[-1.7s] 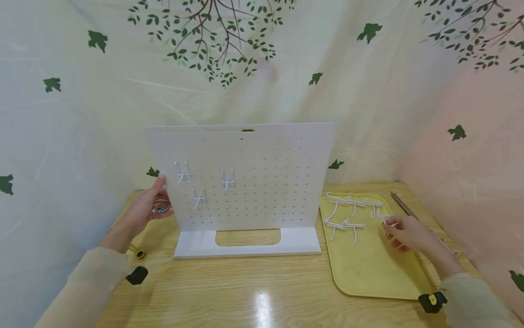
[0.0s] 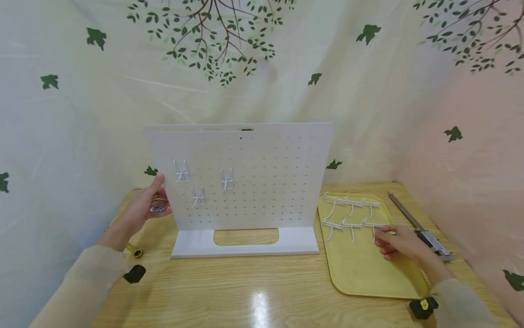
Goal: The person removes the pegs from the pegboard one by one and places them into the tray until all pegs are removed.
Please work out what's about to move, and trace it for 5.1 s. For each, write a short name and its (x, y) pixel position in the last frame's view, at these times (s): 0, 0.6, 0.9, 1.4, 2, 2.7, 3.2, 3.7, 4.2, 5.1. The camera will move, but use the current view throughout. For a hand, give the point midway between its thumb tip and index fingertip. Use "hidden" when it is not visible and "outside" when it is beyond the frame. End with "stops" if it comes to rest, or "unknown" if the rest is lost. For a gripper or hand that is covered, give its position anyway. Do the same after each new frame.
right hand: (376, 232) (358, 216) (339, 207) (307, 196) (265, 194) (233, 189) (223, 187) stops

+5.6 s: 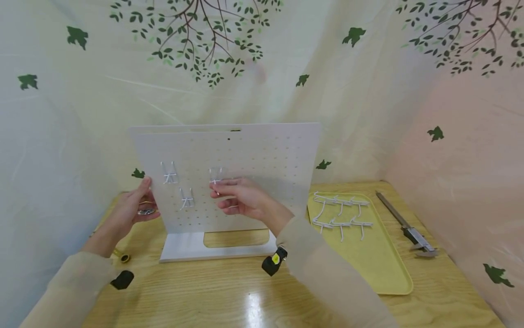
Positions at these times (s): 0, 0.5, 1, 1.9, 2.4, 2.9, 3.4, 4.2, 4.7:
white pegboard hook: (215, 179) (230, 174) (254, 166) (303, 168) (324, 192) (335, 212) (331, 234) (330, 244) (329, 246)
right hand: (212, 188) (228, 183) (252, 175) (300, 179) (324, 205) (334, 223) (333, 240) (331, 251) (331, 253)

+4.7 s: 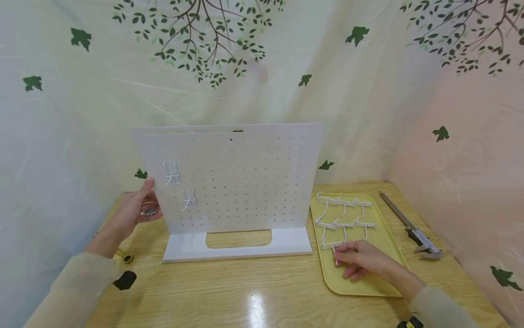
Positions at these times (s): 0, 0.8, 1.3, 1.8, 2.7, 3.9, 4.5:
right hand: (334, 254) (338, 253) (336, 238) (314, 214) (242, 207) (186, 208) (182, 206)

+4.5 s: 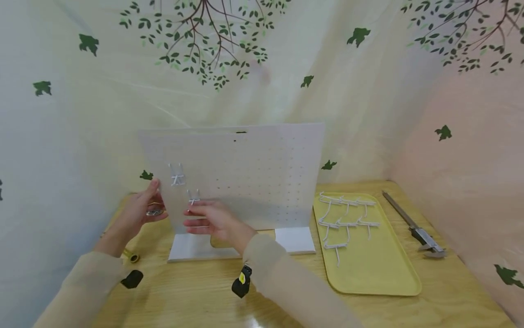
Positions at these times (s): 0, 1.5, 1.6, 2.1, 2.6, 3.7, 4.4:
white pegboard hook: (193, 200) (192, 199) (191, 199) (193, 198) (201, 198) (251, 195) (310, 201)
right hand: (187, 206) (187, 207) (187, 208) (190, 208) (201, 206) (252, 204) (309, 211)

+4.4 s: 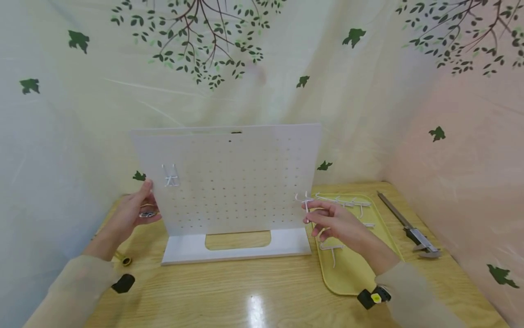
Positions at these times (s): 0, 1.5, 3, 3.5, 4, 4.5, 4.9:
white pegboard hook: (305, 202) (355, 249) (351, 255) stops
right hand: (305, 212) (358, 256) (358, 261) (360, 261) (360, 253) (330, 231) (295, 211)

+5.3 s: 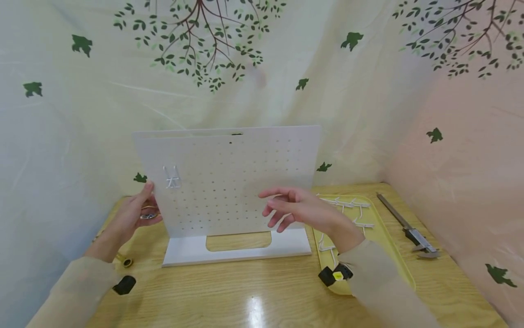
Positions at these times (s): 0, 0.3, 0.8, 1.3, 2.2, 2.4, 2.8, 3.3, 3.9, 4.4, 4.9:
white pegboard hook: (171, 178) (171, 178) (171, 178) (171, 178) (171, 178) (170, 177) (167, 175) (187, 171) (218, 165) (263, 175) (305, 184)
right hand: (265, 202) (248, 199) (209, 192) (177, 186) (164, 187) (163, 187) (163, 188) (186, 185) (220, 181) (265, 190) (306, 201)

